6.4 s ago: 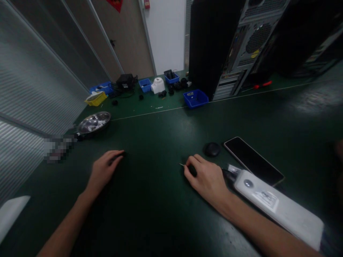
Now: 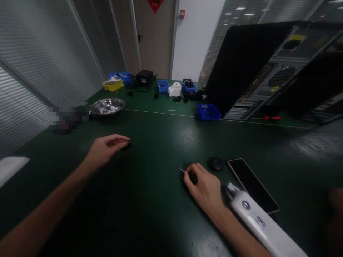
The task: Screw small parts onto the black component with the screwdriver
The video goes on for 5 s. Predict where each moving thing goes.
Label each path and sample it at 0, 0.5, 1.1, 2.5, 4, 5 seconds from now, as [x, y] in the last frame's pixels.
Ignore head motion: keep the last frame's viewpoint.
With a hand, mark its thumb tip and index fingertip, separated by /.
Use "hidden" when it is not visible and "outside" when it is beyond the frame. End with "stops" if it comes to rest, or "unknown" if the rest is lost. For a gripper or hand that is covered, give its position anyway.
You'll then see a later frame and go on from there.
small black component with circuit board: [126, 146] [173, 177] [170, 174] [172, 174] [74, 132] [75, 132]
left hand: [128, 144]/[129, 141] [173, 175]/[177, 177] [170, 175]/[176, 172] [172, 178]/[179, 173] [76, 132]/[73, 130] [78, 133]/[75, 130]

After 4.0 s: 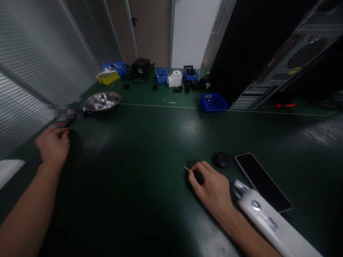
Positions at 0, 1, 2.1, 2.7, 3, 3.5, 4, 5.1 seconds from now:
small black-handled screwdriver: [197, 175] [196, 175] [196, 175] [196, 176] [196, 175] [193, 178] [191, 181] [195, 177]
small black component with circuit board: [68, 131] [69, 131] [67, 133] [144, 137] [176, 173] [175, 171] [177, 174] [183, 174]
left hand: [69, 131]/[67, 129] [71, 132]/[69, 129] [70, 132]/[65, 131] [142, 140]/[142, 138] [177, 176]/[180, 177] [174, 172]/[180, 170] [175, 176]/[183, 173] [181, 179]/[187, 173]
right hand: [191, 171]/[192, 174] [191, 171]/[193, 175] [191, 171]/[192, 174] [191, 171]/[192, 174] [191, 172]/[191, 175] [188, 174]/[187, 176] [185, 177]/[184, 178] [190, 173]/[191, 176]

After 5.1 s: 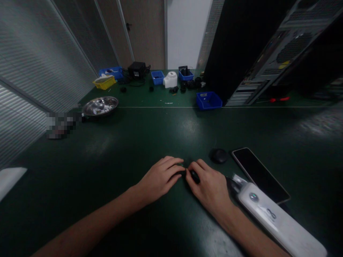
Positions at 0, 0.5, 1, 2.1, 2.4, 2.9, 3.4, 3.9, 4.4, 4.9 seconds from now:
small black component with circuit board: [181, 171] [126, 134] [71, 136] [72, 137] [72, 138] [71, 137] [71, 138] [71, 139] [175, 172] [170, 168]
left hand: [179, 176]/[186, 170] [125, 138]/[127, 132] [75, 138]/[72, 135] [73, 137]/[70, 136] [73, 138]/[67, 138] [72, 139]/[68, 137] [69, 141]/[69, 136] [73, 137]/[69, 138] [175, 174]/[178, 174] [171, 172]/[176, 168]

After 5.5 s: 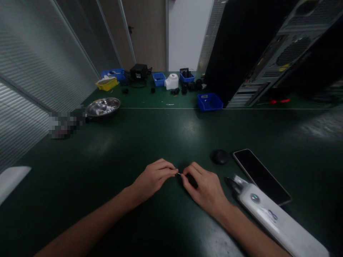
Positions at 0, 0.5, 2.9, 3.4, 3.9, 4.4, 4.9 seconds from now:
small black-handled screwdriver: [190, 179] [190, 180] hidden hidden [184, 177] [189, 174] [189, 174]
small black component with circuit board: [175, 173] [176, 175] [71, 138] [70, 139] [70, 139] [170, 169] [169, 167]
left hand: [173, 175]/[181, 175] [174, 178]/[182, 177] [71, 139]/[70, 136] [71, 140]/[69, 139] [72, 140]/[68, 138] [174, 173]/[176, 174] [170, 170]/[176, 165]

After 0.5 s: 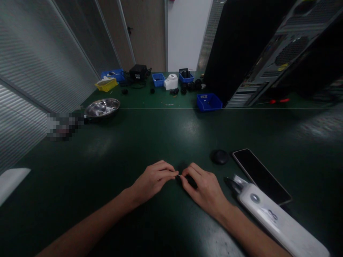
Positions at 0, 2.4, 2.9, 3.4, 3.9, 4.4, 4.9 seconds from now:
small black-handled screwdriver: [190, 180] hidden hidden [183, 177] [188, 174] stops
small black component with circuit board: [176, 176] [70, 139] [70, 140] [69, 140] [170, 169] [169, 168] [172, 172]
left hand: [173, 178]/[182, 178] [71, 141]/[70, 137] [70, 141]/[69, 140] [72, 141]/[68, 139] [173, 174]/[175, 175] [170, 171]/[176, 165] [170, 174]/[177, 172]

